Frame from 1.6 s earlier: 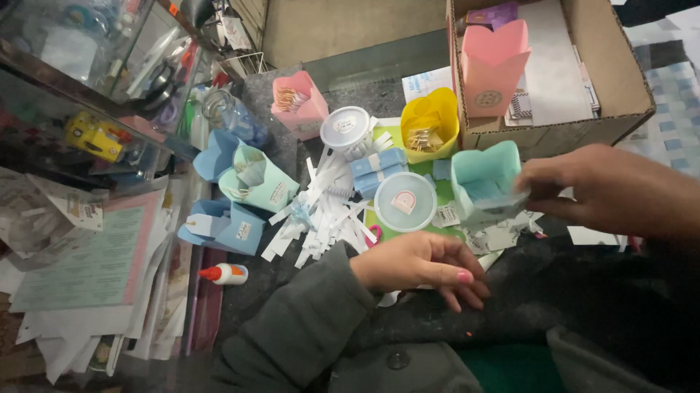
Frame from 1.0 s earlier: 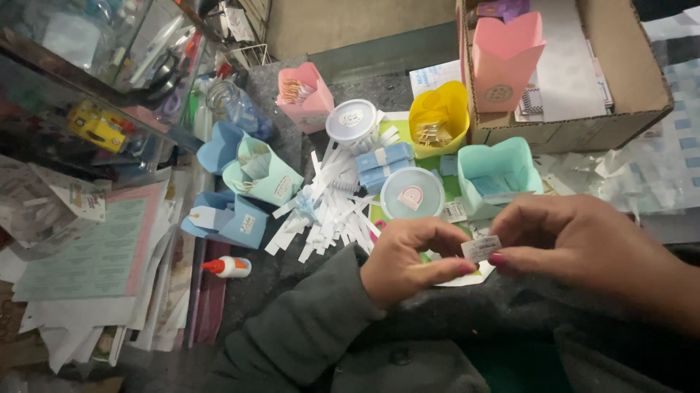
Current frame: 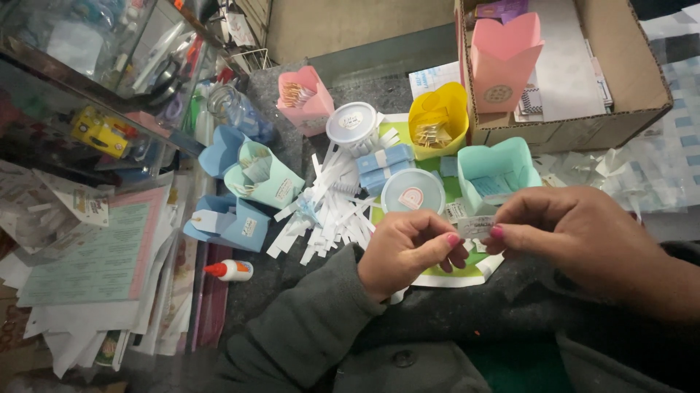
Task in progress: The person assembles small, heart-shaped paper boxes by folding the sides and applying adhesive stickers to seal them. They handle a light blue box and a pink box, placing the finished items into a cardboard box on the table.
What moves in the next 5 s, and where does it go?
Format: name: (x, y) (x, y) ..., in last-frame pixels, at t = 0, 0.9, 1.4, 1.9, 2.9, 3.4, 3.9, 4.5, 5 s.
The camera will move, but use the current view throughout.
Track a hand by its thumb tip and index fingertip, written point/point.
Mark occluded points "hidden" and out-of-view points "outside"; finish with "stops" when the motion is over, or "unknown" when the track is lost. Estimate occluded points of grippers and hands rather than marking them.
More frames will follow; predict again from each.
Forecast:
small white printed sticker: (475, 227) (465, 238) (465, 236) (464, 236) (464, 235) (464, 234) (464, 236) (467, 238) (477, 235)
left hand: (451, 240)/(457, 244) (455, 247)/(456, 244) (456, 246)/(460, 244) (456, 248)/(461, 244) (454, 240)/(462, 244) (455, 239)/(461, 245) (461, 251)/(463, 248) (461, 252)/(468, 250) (455, 249)/(458, 251)
right hand: (502, 238)/(498, 237) (479, 263)/(470, 244) (477, 260)/(465, 238) (476, 260)/(465, 236) (478, 253)/(463, 230) (479, 252)/(463, 235) (480, 257)/(470, 234) (482, 256)/(471, 236) (615, 177)/(617, 173)

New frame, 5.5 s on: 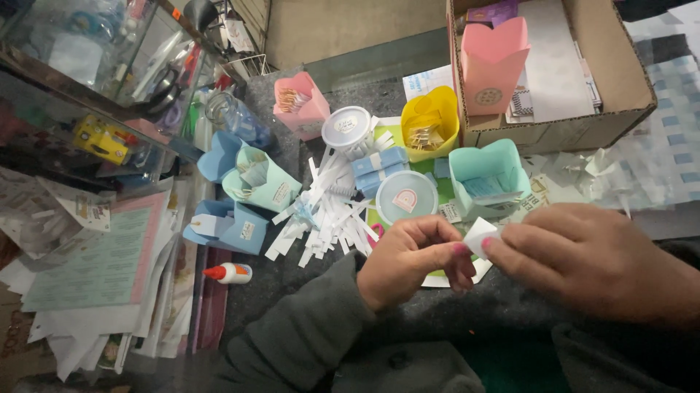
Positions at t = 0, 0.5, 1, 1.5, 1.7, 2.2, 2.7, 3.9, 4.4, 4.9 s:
mint green scalloped paper box: (488, 180) (488, 180) (472, 177) (466, 174) (472, 177) stops
small white printed sticker: (480, 237) (553, 179) (552, 161) (520, 171) (534, 164) (528, 169) (482, 184) stops
yellow scalloped paper box: (430, 124) (430, 124) (430, 124) (405, 118) (400, 124) stops
left hand: (456, 247)/(462, 252) (469, 232)/(455, 176) (467, 199)/(450, 188) (457, 180)/(448, 172) (459, 181)/(451, 173) (453, 179)/(451, 181) (457, 184)/(457, 187) (458, 187)/(460, 180) (465, 195)/(463, 180) (465, 193)/(462, 178)
right hand: (527, 273)/(490, 245) (567, 196)/(570, 189) (575, 162)/(570, 166) (542, 172)/(536, 178) (556, 162)/(552, 165) (552, 165)/(544, 171) (519, 192)/(502, 189) (515, 193)/(498, 192) (515, 195)/(496, 191) (511, 202)/(490, 192)

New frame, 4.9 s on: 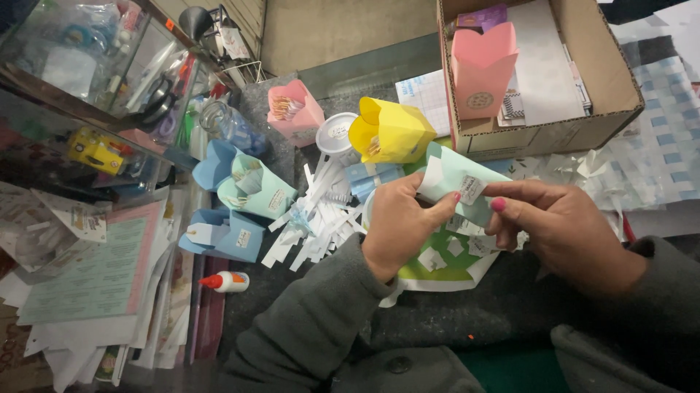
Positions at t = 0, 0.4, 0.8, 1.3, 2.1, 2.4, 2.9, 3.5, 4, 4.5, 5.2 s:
mint green scalloped paper box: (463, 186) (466, 190) (467, 191) (467, 191) (466, 186) (479, 181) (475, 190) (481, 187) (478, 182) (472, 185) (470, 182)
small white printed sticker: (470, 190) (475, 197) hidden hidden hidden hidden hidden hidden (483, 201) hidden hidden
left hand: (458, 197)/(454, 183) (463, 205)/(459, 191) (471, 216)/(458, 200) (472, 219)/(456, 203) (470, 235)/(460, 222) (465, 227)/(463, 179) (471, 237)/(444, 158) (472, 241)/(435, 153) (469, 224)/(432, 150) (472, 230)/(428, 149) (468, 226)/(426, 150)
right hand: (503, 204)/(483, 196) (500, 198)/(508, 170) (491, 202)/(492, 180) (496, 204)/(500, 171) (499, 225)/(471, 199) (507, 222)/(502, 210) (510, 240)/(508, 217) (506, 230)/(501, 208) (516, 215)/(537, 132) (503, 230)/(503, 187) (506, 223)/(530, 203)

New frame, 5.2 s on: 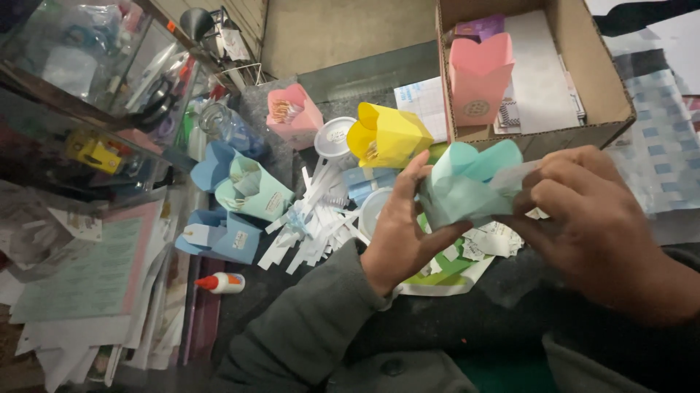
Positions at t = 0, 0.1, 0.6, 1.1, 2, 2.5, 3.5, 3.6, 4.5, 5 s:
mint green scalloped paper box: (470, 187) (471, 185) (473, 187) (472, 191) (482, 203) (478, 198) (474, 197) (477, 196) (465, 187) (470, 188)
left hand: (467, 231)/(427, 154) (469, 231)/(428, 154) (473, 231)/(427, 154) (471, 231)/(428, 156) (460, 234)/(435, 180) (470, 235)/(428, 164) (476, 245)/(433, 159) (475, 245)/(436, 158) (473, 238)/(433, 159) (470, 241)/(425, 158)
right hand: (505, 228)/(528, 208) (509, 227)/(526, 204) (500, 234)/(511, 207) (507, 230)/(513, 208) (529, 249)/(515, 231) (520, 238)/(510, 221) (507, 248)/(521, 233) (506, 247)/(518, 231) (484, 231)/(491, 150) (485, 237)/(501, 149)

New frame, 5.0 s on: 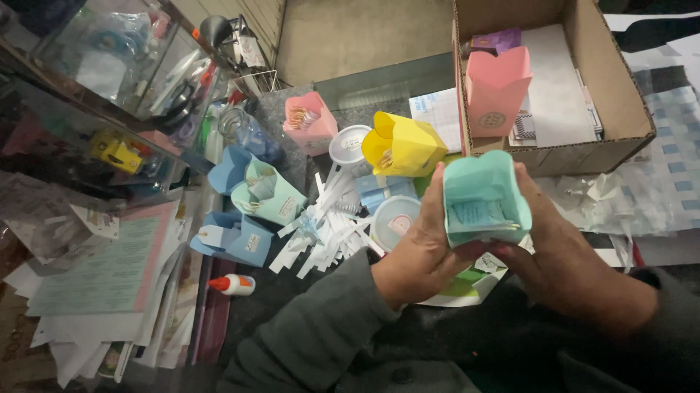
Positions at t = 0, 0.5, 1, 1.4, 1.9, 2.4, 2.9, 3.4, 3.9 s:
mint green scalloped paper box: (483, 201) (474, 205) (485, 206) (481, 203) (506, 212) (505, 206) (506, 207) (505, 214) (595, 148)
left hand: (482, 253)/(440, 169) (468, 249)/(458, 181) (474, 253)/(449, 172) (469, 245)/(449, 172) (476, 255)/(455, 180) (474, 247)/(450, 188) (475, 250)/(464, 207) (477, 257)/(465, 219) (464, 253)/(452, 215)
right hand: (497, 250)/(515, 164) (499, 259)/(532, 148) (504, 249)/(523, 154) (494, 258)/(509, 153) (535, 247)/(536, 143) (523, 254)/(535, 157) (526, 257)/(532, 196) (525, 257)/(526, 197) (578, 213)/(621, 146)

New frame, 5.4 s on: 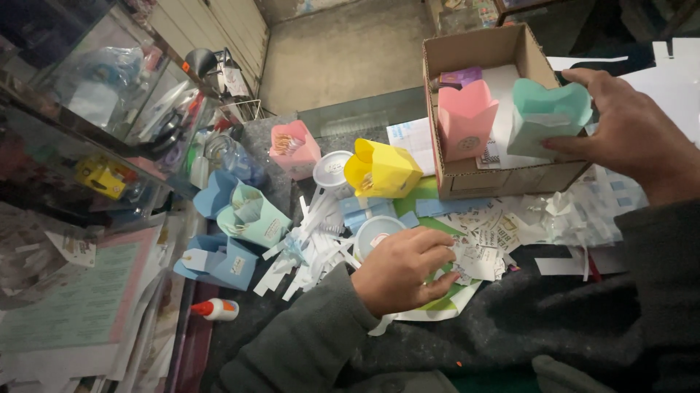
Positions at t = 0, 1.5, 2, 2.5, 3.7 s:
mint green scalloped paper box: (547, 120) (504, 145) (452, 195) (451, 198) (459, 204)
left hand: (454, 279)/(449, 262) (426, 241)/(433, 200) (430, 248)/(441, 196) (435, 247)/(440, 194) (439, 252)/(423, 240)
right hand: (547, 150)/(571, 75) (609, 152)/(599, 150) (530, 196)/(517, 194) (517, 232)/(500, 192) (509, 218)/(507, 213)

